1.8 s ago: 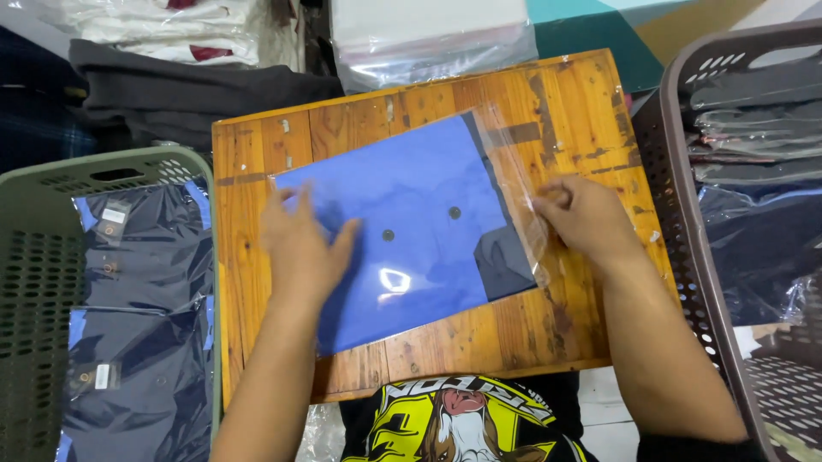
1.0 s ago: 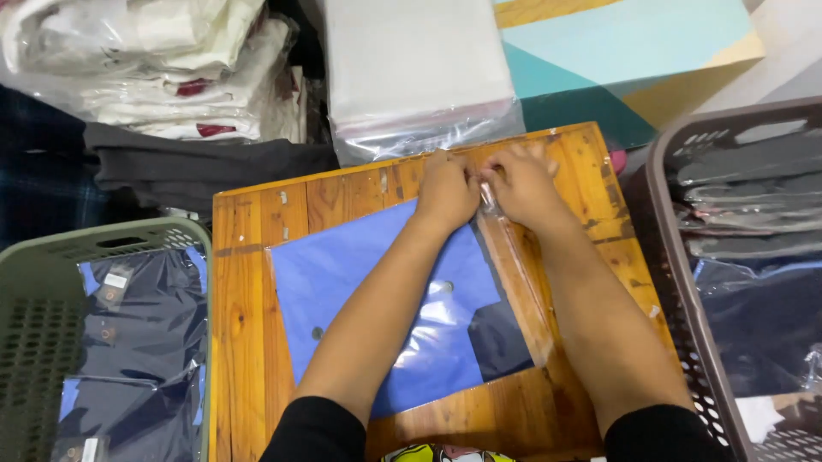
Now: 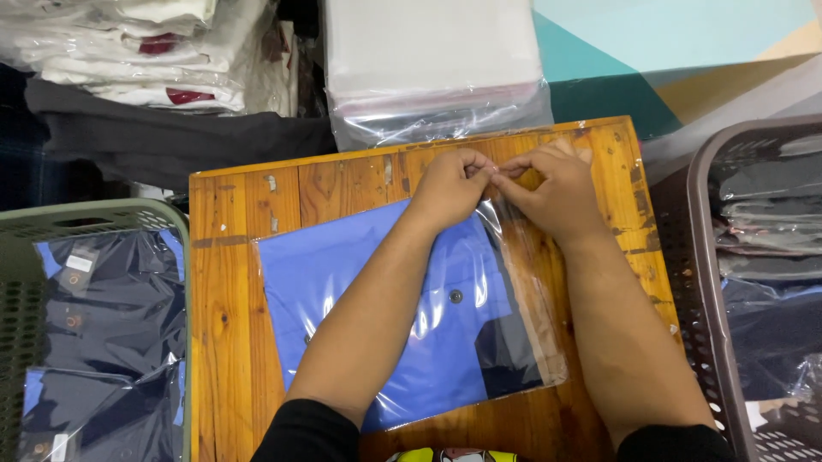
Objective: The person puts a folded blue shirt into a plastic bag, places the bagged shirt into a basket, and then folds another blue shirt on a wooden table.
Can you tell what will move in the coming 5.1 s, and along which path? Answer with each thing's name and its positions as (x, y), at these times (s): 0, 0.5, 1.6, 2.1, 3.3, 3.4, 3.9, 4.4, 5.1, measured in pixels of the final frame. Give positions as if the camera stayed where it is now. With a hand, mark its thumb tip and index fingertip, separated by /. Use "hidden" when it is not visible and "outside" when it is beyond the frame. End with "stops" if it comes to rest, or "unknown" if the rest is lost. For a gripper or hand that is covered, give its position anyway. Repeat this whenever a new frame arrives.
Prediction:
left hand: (494, 175)/(501, 175) (489, 174)/(499, 171) (497, 171)/(497, 173) (497, 171)/(495, 173) (495, 154)/(490, 153) (495, 169)/(500, 162) (503, 297)/(510, 289) (493, 298)/(507, 289) (491, 305)/(495, 296)
right hand: (496, 176)/(505, 172) (500, 168)/(505, 172) (502, 179)/(510, 178) (518, 178)/(518, 176) (611, 190)/(637, 109) (593, 200)/(621, 132) (548, 264)/(555, 257) (537, 282)/(537, 275) (522, 276)/(523, 273)

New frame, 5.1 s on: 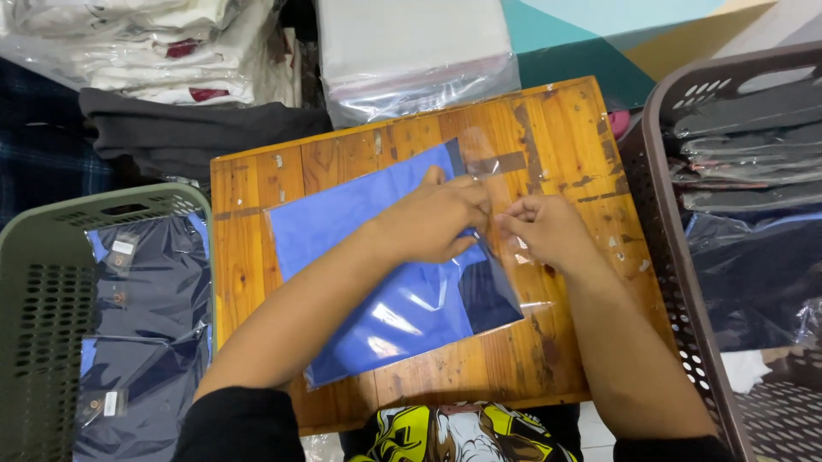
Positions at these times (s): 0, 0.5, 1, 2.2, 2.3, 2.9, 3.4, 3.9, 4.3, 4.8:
light blue and navy shirt in clear bag: (396, 261) (401, 259) (403, 261) (441, 295) stops
left hand: (470, 244)/(474, 235) (496, 226)/(500, 206) (335, 204)/(327, 192) (401, 190)/(403, 185) (402, 187)/(407, 186) (396, 186)/(403, 182) (395, 188)/(398, 180) (385, 195)/(386, 189) (333, 197)/(336, 190) (326, 207)/(332, 206)
right hand: (500, 221)/(502, 220) (510, 223)/(506, 219) (490, 225)/(496, 213) (437, 182)/(436, 173) (437, 181)/(436, 174) (458, 177)/(459, 172) (486, 165)/(493, 160) (494, 168)/(495, 166) (489, 167)/(490, 164) (497, 168)/(494, 166)

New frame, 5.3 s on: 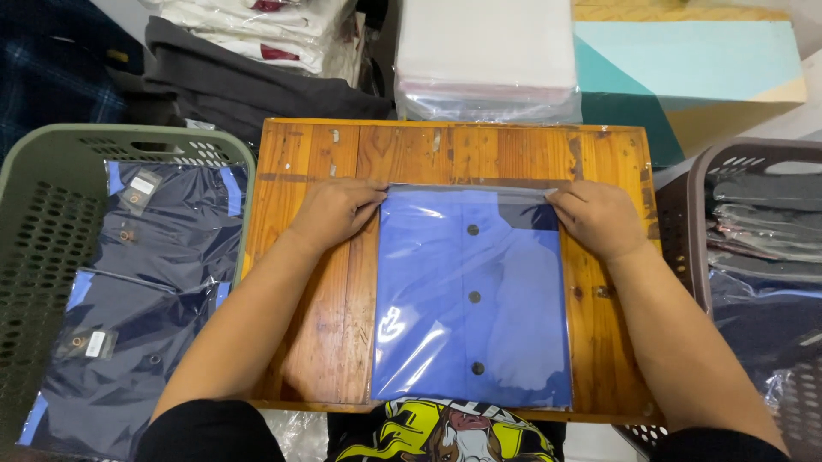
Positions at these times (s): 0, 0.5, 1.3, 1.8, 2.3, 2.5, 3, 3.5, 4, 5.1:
light blue and navy shirt in clear bag: (473, 296) (472, 298) (474, 297) (474, 298) (477, 295) (479, 288) (486, 266) (475, 284) (239, 218) (182, 229)
left hand: (377, 200)/(382, 202) (373, 214)/(376, 211) (493, 245)/(484, 206) (375, 277)/(398, 253) (381, 360)/(390, 356) (367, 325)/(381, 317) (401, 298)/(390, 258) (358, 317)/(353, 287) (79, 403)/(37, 356) (145, 307)/(132, 292)
right hand: (553, 197)/(556, 201) (554, 229)/(550, 207) (487, 240)/(493, 200) (586, 283)/(563, 244) (562, 374)/(550, 358) (588, 334)/(569, 326) (584, 255)/(569, 259) (531, 298)/(533, 253) (238, 200)/(199, 155) (209, 228)/(227, 207)

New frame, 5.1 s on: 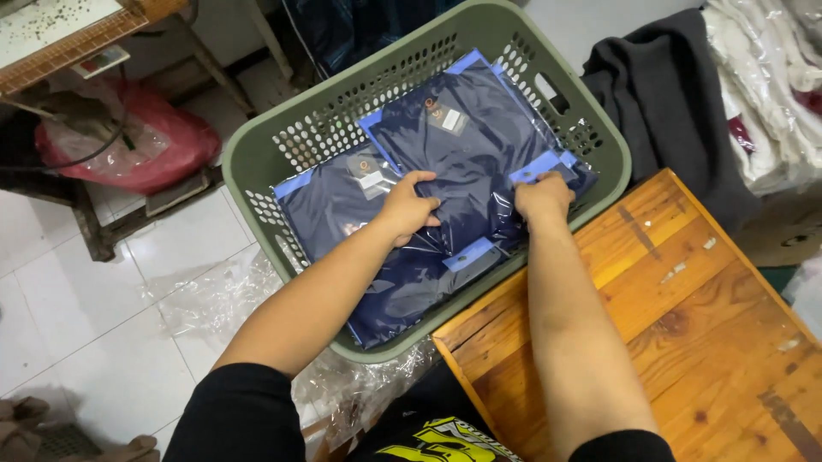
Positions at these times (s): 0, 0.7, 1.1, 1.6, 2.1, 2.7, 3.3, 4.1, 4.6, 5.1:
light blue and navy shirt in clear bag: (473, 154) (504, 165) (522, 182) stops
left hand: (437, 202)/(431, 178) (472, 250)/(460, 201) (508, 259)/(511, 211) outside outside outside (699, 446)/(697, 417) (661, 327)/(653, 348) (661, 322)/(656, 336) (653, 391)/(645, 393)
right hand: (514, 188)/(538, 185) (549, 206)/(576, 188) (571, 366)/(592, 327) outside outside outside outside outside outside outside

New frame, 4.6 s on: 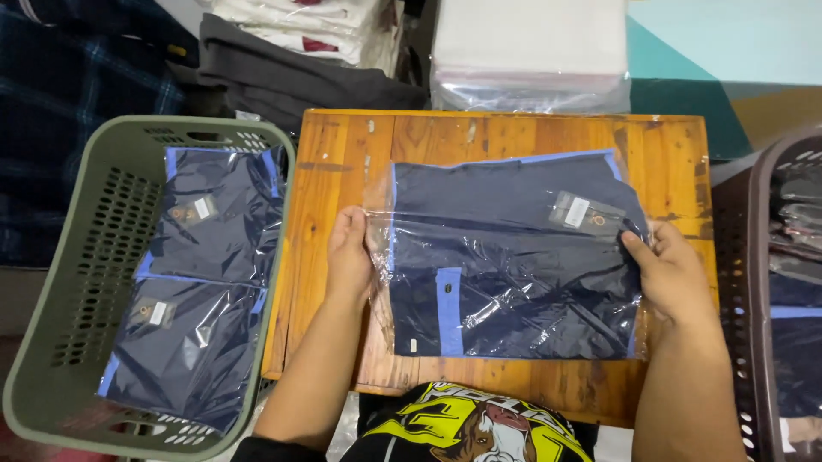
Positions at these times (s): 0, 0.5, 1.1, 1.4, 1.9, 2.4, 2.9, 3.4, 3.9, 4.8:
folded navy shirt with blue trim: (511, 257) (531, 245) (528, 244) (511, 243) (455, 260) stops
clear crinkled plastic bag: (507, 257) (527, 245) (532, 244) (531, 244) (559, 222) (636, 160) (575, 268) (531, 275) (549, 283) (550, 238)
left hand: (358, 211)/(365, 221) (400, 255)/(399, 260) (435, 224)/(413, 233) (410, 226)/(399, 231) (364, 279)/(348, 284) (446, 213)/(396, 125) (484, 263)/(484, 255) (447, 275)/(442, 258) (434, 282)/(434, 259) (432, 227)/(427, 187)
right hand: (628, 232)/(628, 229) (648, 228)/(648, 226) (657, 229)/(655, 222) (662, 227)/(653, 227) unknown

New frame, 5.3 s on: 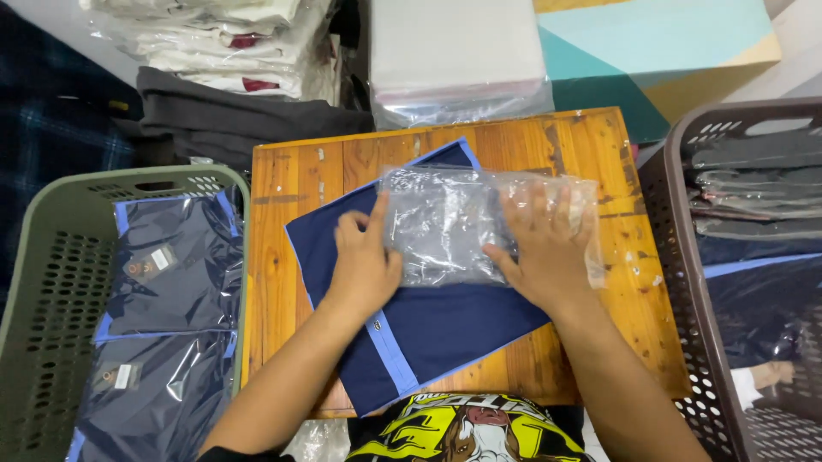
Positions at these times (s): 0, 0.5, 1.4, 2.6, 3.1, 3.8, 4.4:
clear crinkled plastic bag: (488, 231) (479, 227) (472, 227) (441, 249) (390, 264) outside outside
left hand: (392, 252)/(390, 197) (485, 241)/(467, 194) (472, 296)/(486, 247) (392, 271)/(371, 261) (356, 296)/(337, 250) outside outside
right hand: (484, 247)/(505, 197) (475, 244)/(492, 199) (491, 242)/(509, 210) (479, 271)/(522, 233) (415, 332)/(384, 288) outside outside

